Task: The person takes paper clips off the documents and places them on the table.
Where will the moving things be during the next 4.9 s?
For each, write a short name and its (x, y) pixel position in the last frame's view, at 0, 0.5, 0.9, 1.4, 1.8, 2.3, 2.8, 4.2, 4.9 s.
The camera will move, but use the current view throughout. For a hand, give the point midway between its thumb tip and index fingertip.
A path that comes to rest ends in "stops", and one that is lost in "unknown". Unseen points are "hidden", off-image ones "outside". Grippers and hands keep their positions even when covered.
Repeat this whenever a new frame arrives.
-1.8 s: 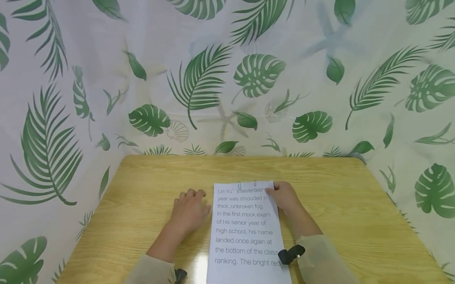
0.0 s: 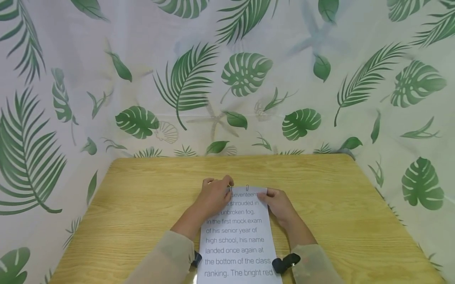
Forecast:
green paper clip: (230, 189) (230, 189) (226, 186) (212, 182) (198, 182) hidden hidden (190, 190) (190, 190)
left hand: (240, 184) (239, 185) (235, 182) (222, 179) (210, 178) (203, 184) (202, 184) (251, 185) (254, 185)

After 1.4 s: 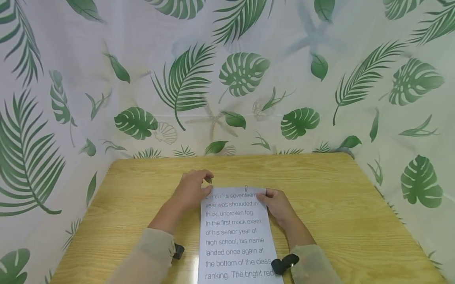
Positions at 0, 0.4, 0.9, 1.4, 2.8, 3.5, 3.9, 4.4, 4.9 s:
green paper clip: (210, 181) (197, 182) hidden hidden (189, 190) stops
gold paper clip: (246, 189) (246, 189) (246, 189) (246, 189) (246, 189) (244, 187) (244, 188) (239, 185) (220, 180)
left hand: (221, 178) (209, 178) (202, 185) (201, 184) (250, 185) (253, 184) (253, 185) (247, 183) (230, 178)

